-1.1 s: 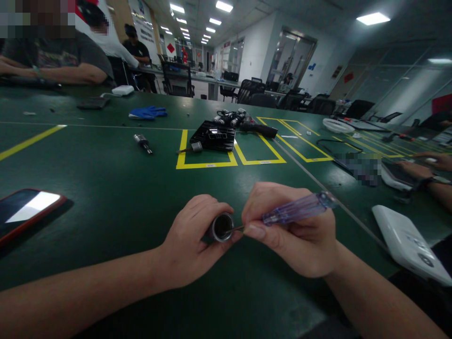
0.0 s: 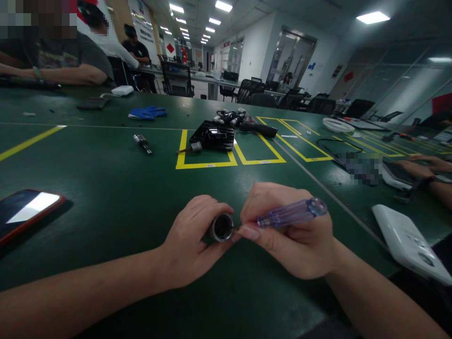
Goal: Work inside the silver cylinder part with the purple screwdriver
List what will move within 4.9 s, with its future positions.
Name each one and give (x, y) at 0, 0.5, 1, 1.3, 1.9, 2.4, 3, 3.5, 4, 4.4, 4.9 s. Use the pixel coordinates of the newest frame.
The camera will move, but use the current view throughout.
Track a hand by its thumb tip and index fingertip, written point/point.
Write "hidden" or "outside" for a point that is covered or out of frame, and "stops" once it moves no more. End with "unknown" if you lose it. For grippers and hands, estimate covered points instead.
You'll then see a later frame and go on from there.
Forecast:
purple screwdriver: (284, 217) (275, 192) (291, 251) (301, 242) (288, 237) (285, 230) (263, 209) (229, 251) (227, 267) (226, 266) (225, 261)
silver cylinder part: (222, 227) (220, 227) (221, 226) (221, 225) (221, 227) (221, 225) (184, 226) (173, 231) (173, 233) (175, 236) (175, 241)
left hand: (235, 232)/(233, 220) (233, 232)/(232, 219) (235, 235)/(232, 217) (234, 235)/(231, 217) (234, 234)/(232, 218) (234, 233)/(231, 218) (199, 227)/(197, 225) (196, 230)/(182, 233) (196, 230)/(184, 234) (195, 231)/(187, 236) (196, 236)/(185, 240)
right hand: (245, 232)/(247, 236) (246, 210)/(250, 213) (248, 254)/(249, 259) (253, 254)/(255, 256) (244, 250)/(247, 249) (244, 244)/(245, 246) (243, 223)/(247, 219) (220, 264)/(203, 264) (219, 272)/(209, 275) (215, 272)/(205, 276) (215, 267)/(203, 279)

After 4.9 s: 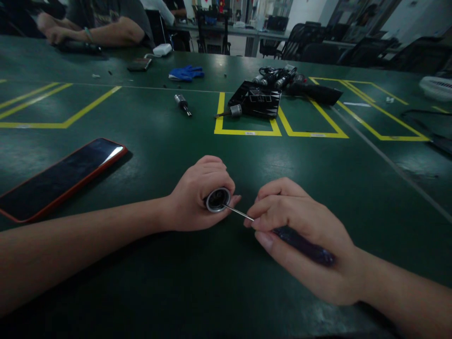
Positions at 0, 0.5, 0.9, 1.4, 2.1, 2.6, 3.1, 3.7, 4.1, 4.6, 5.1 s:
purple screwdriver: (282, 234) (281, 227) (277, 213) (278, 221) (278, 219) (277, 206) (278, 214) (282, 211) (280, 216) (280, 213) (281, 221)
right hand: (267, 236)/(257, 246) (264, 233)/(259, 239) (262, 222)/(258, 223) (263, 227)/(257, 230) (263, 227)/(259, 228) (262, 212)/(262, 210) (265, 221)/(259, 221) (267, 219)/(263, 219) (265, 224)/(260, 223) (266, 221)/(260, 221) (267, 229)/(263, 230)

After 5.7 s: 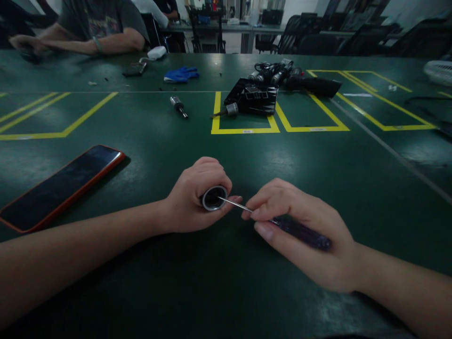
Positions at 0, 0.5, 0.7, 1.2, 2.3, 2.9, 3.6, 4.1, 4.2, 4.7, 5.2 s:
purple screwdriver: (278, 221) (282, 226) (276, 228) (284, 223) (328, 131) (334, 80) outside outside (378, 17) (312, 128) (306, 134)
silver cylinder part: (214, 198) (214, 197) (213, 196) (214, 196) (223, 114) hidden hidden (215, 95) stops
silver cylinder part: (231, 109) (231, 109) (231, 109) (231, 109) (231, 109) (237, 88) (242, 72) (218, 39) (217, 44) (224, 116) (226, 117)
left hand: (238, 200)/(225, 202) (238, 201)/(226, 202) (238, 200)/(225, 202) (238, 199)/(226, 200) (240, 126)/(225, 123) (240, 101)/(227, 100) (226, 106)/(221, 94) (219, 100)/(212, 86) (219, 102)/(213, 88) (236, 135)/(228, 128) (190, 94)/(178, 98)
right hand: (263, 228)/(255, 230) (267, 234)/(261, 238) (262, 237)/(255, 242) (270, 232)/(263, 233) (325, 129)/(319, 134) (324, 76)/(328, 76) outside outside (352, 13)/(356, 13) (299, 126)/(300, 127) (292, 133)/(289, 136)

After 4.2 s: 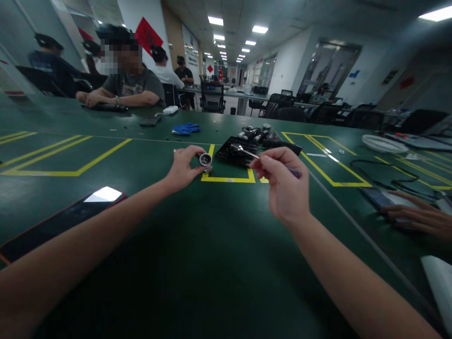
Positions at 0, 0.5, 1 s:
purple screwdriver: (270, 163) (262, 197) (259, 199)
silver cylinder part: (205, 160) (210, 184) (210, 184)
left hand: (210, 166)/(207, 157) (221, 187)/(216, 180) (192, 152)/(182, 153)
right hand: (262, 159)/(262, 161) (255, 194)/(255, 195) (251, 198)/(249, 199)

